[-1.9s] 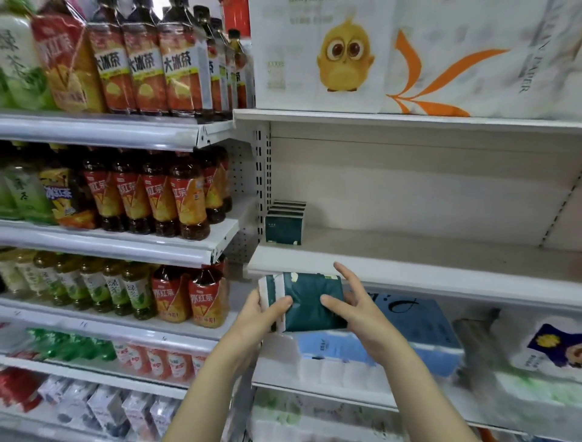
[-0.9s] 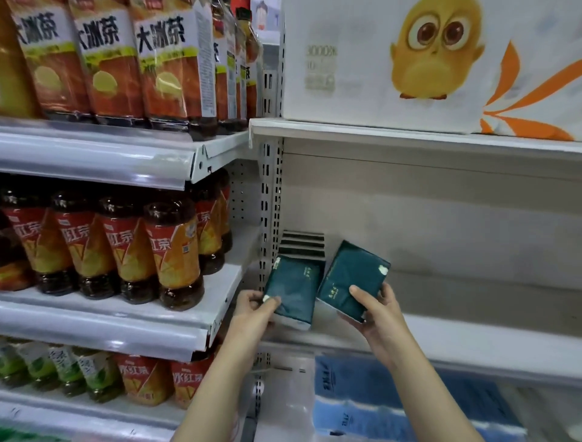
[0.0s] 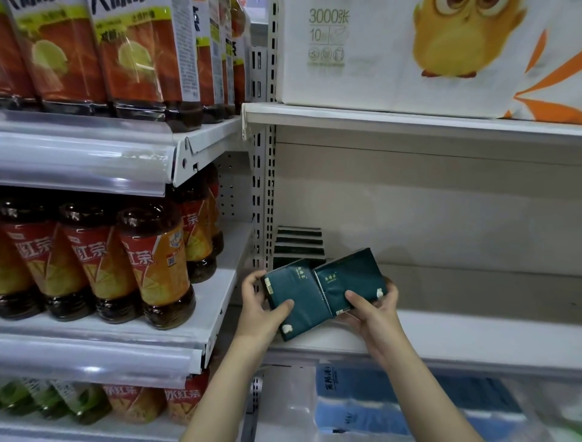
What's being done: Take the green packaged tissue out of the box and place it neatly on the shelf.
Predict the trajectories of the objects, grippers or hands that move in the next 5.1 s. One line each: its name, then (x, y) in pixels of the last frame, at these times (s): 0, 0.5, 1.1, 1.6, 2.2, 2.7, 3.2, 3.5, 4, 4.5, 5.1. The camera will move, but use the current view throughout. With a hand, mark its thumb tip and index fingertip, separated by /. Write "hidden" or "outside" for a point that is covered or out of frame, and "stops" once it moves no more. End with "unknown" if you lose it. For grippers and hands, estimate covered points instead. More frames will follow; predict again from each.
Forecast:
green tissue pack: (298, 299) (295, 294) (297, 286) (298, 285) (300, 272) stops
green tissue pack: (351, 281) (364, 279) (361, 285) (362, 287) (301, 298) (303, 297) (301, 297) stops
left hand: (290, 304)/(271, 273) (283, 298)/(268, 275) (286, 294)/(274, 289) (288, 292)/(274, 280) (287, 309)/(279, 274) (286, 304)/(282, 276) (284, 308)/(274, 280) (283, 295)/(268, 253) (382, 342)/(340, 288) outside outside
right hand: (346, 294)/(369, 275) (358, 291)/(385, 280) (356, 297)/(387, 283) (363, 299)/(382, 281) (308, 314)/(329, 281) (319, 306)/(313, 294) (316, 304)/(311, 290) (339, 287)/(350, 266) (444, 332)/(441, 299) outside outside

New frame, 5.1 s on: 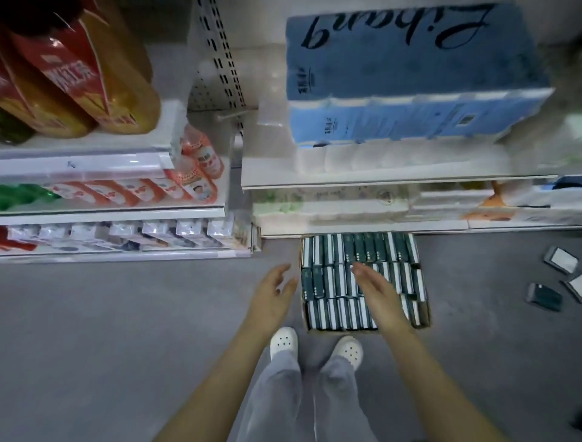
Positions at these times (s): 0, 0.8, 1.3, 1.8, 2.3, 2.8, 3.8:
green tissue pack: (306, 283) (306, 283) (305, 283) (303, 280) (287, 277) (283, 279) (313, 187)
green tissue pack: (318, 282) (318, 282) (318, 282) (318, 282) (318, 282) (316, 278) (360, 162)
left hand: (293, 279)/(290, 264) (287, 303)/(285, 296) (289, 300)/(287, 293) (290, 293)/(293, 292) (280, 284)/(283, 286) (277, 287)/(280, 289) (318, 201)/(318, 160)
right hand: (353, 269)/(350, 261) (309, 300)/(304, 293) (306, 302)/(305, 294) (316, 297)/(310, 293) (316, 288)/(310, 284) (310, 288)/(309, 281) (397, 173)/(387, 132)

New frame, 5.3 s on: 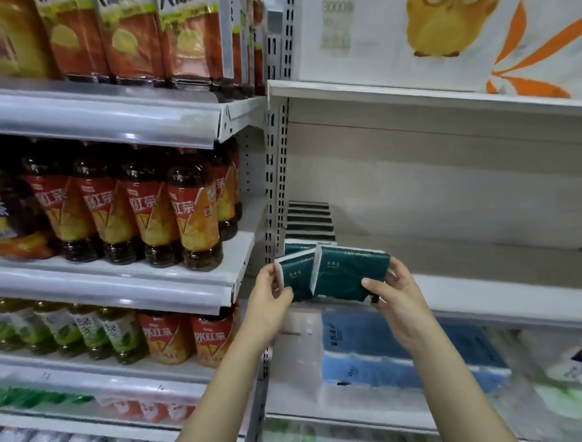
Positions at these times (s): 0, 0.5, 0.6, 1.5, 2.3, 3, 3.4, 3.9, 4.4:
green tissue pack: (297, 274) (300, 267) (301, 268) (308, 249) (308, 251) (308, 253) stops
green tissue pack: (351, 273) (346, 279) (348, 279) (310, 273) (310, 274) stops
left hand: (291, 289)/(285, 264) (291, 272)/(280, 244) (294, 273)/(281, 246) (299, 285)/(280, 246) (290, 246)/(275, 236) (281, 245)/(283, 242) (289, 240)/(280, 222) (384, 281)/(393, 255) (428, 404)/(426, 377)
right hand: (362, 283)/(369, 256) (356, 286)/(368, 262) (359, 286)/(370, 263) (322, 281)/(337, 239) (335, 245)/(349, 238) (330, 241)/(322, 243) (352, 232)/(356, 225) (429, 283)/(422, 263) (507, 405)/(483, 386)

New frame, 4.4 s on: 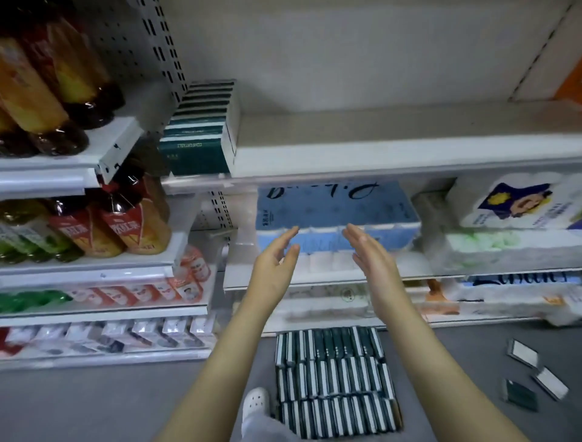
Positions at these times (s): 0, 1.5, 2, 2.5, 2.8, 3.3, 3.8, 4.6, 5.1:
green tissue pack: hidden (299, 377) (290, 378) (277, 380) (275, 372) (274, 360) (261, 290) (226, 134) (199, 53)
green tissue pack: hidden (306, 369) (306, 369) (308, 371) (309, 373) (311, 354) (313, 254) (299, 123) (276, 99)
left hand: (298, 245)/(299, 225) (275, 386)/(278, 380) (281, 378)/(280, 379) (271, 383)/(271, 382) (269, 376)/(269, 373) (270, 361)/(255, 356) (251, 294)/(241, 292) (204, 148)/(176, 121) (189, 65)/(161, 43)
right hand: (354, 233)/(344, 224) (299, 383)/(299, 386) (316, 370)/(298, 380) (304, 375)/(302, 387) (307, 377)/(308, 392) (316, 364)/(316, 358) (326, 264)/(329, 257) (314, 136)/(323, 116) (290, 97)/(292, 79)

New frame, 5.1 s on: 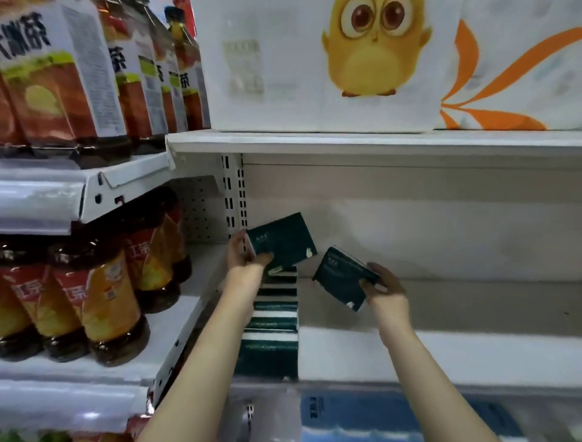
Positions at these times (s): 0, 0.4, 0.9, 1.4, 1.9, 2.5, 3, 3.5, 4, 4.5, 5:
green tissue pack: (281, 243) (270, 235) (272, 238) (288, 250) (335, 270) (322, 274) stops
green tissue pack: (346, 278) (320, 265) (320, 264) (320, 253) stops
left hand: (270, 253)/(247, 232) (267, 250)/(243, 233) (266, 254)/(244, 237) (272, 249)/(255, 234) (263, 250)/(260, 240) (267, 252)/(269, 246) (268, 255)/(273, 250) (296, 242)/(300, 233) (404, 326)/(396, 295) outside outside
right hand: (365, 282)/(367, 265) (335, 268)/(345, 257) (335, 285)/(337, 260) (315, 240)/(313, 235) (351, 281)/(350, 262) (331, 282)/(338, 262) (324, 279)/(348, 267) (360, 250)/(364, 239) (486, 326)/(473, 303) outside outside

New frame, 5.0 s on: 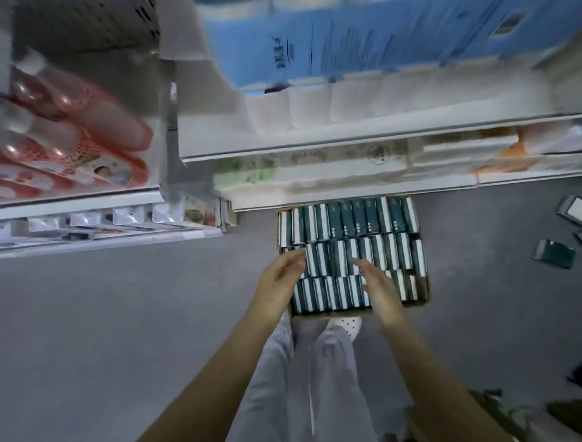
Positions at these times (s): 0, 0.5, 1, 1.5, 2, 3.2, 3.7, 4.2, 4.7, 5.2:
green tissue pack: (337, 258) (337, 258) (336, 255) (320, 274) (308, 274) hidden hidden hidden hidden hidden
left hand: (303, 262)/(307, 251) (299, 282)/(304, 278) (302, 278)/(305, 273) (308, 272)/(302, 268) (298, 275)/(286, 262) unknown
right hand: (360, 259)/(350, 256) (324, 268)/(328, 268) (327, 271)/(330, 267) (334, 283)/(340, 272) (341, 272)/(341, 262) unknown

